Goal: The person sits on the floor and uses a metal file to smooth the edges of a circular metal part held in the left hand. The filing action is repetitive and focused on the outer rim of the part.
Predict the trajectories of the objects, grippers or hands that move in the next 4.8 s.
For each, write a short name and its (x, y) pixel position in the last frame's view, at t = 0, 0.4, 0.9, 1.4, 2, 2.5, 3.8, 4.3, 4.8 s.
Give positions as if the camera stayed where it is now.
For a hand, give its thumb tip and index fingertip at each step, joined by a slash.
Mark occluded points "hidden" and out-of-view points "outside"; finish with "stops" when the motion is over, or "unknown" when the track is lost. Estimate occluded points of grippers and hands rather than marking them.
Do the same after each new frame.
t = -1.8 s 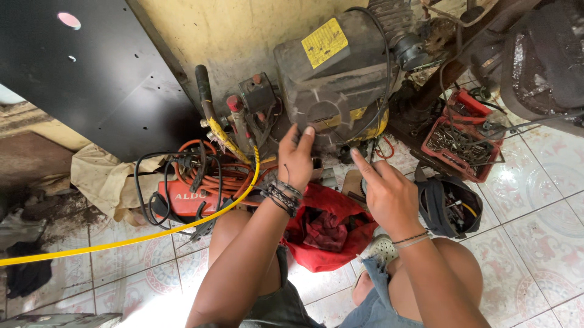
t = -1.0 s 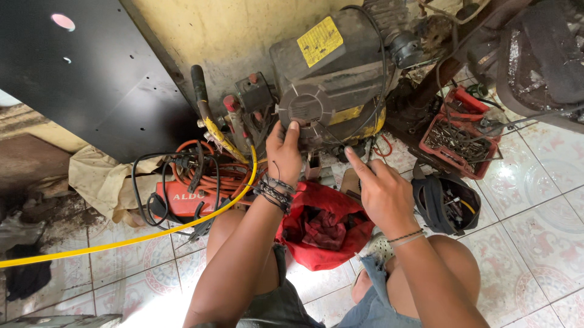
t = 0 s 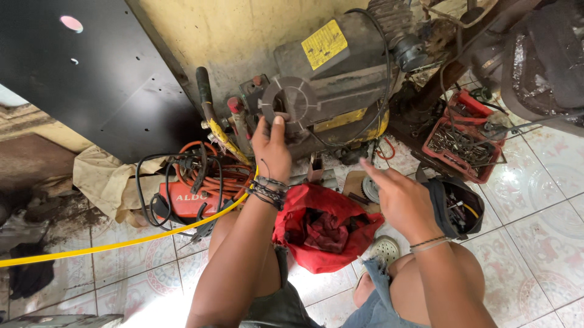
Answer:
grey notched metal ring: (289, 104) (329, 119) (323, 117) (332, 123) (323, 119) (328, 125) (324, 116) (325, 121) (312, 115)
thin metal file: (337, 150) (357, 137) (353, 138) (347, 142) (346, 148) (343, 142) (349, 145) (340, 143) (341, 145)
left hand: (277, 119)/(286, 117) (311, 130)/(317, 135) (306, 127)/(315, 123) (316, 134)/(325, 136) (307, 131)/(315, 131) (315, 137)/(323, 138) (298, 130)/(308, 129) (307, 133)/(315, 132) (300, 128)/(308, 125)
right hand: (385, 184)/(362, 161) (385, 172)/(371, 148) (380, 174)/(364, 150) (373, 173)/(356, 148) (374, 176)/(353, 154) (370, 173)/(348, 148) (373, 173)/(356, 149) (370, 173)/(349, 154) (371, 175)/(350, 156)

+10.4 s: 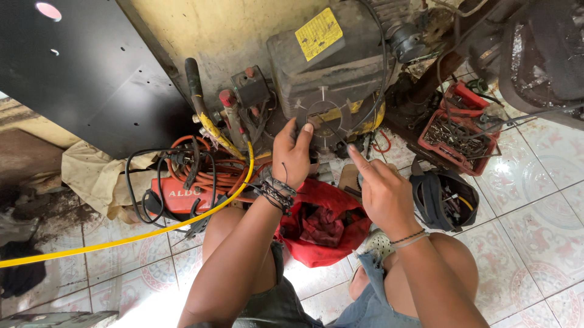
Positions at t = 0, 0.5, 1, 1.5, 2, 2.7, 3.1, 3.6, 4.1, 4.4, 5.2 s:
grey notched metal ring: (323, 118) (318, 115) (318, 115) (318, 115) (319, 116) (311, 111) (308, 109) (315, 112) (315, 113) (324, 120) (319, 117)

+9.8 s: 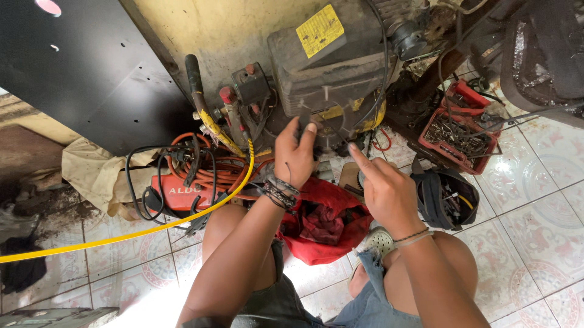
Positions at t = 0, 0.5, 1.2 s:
grey notched metal ring: (327, 117) (315, 110) (326, 118)
left hand: (311, 123)/(318, 125) (299, 118)/(304, 117) (303, 122)/(311, 124)

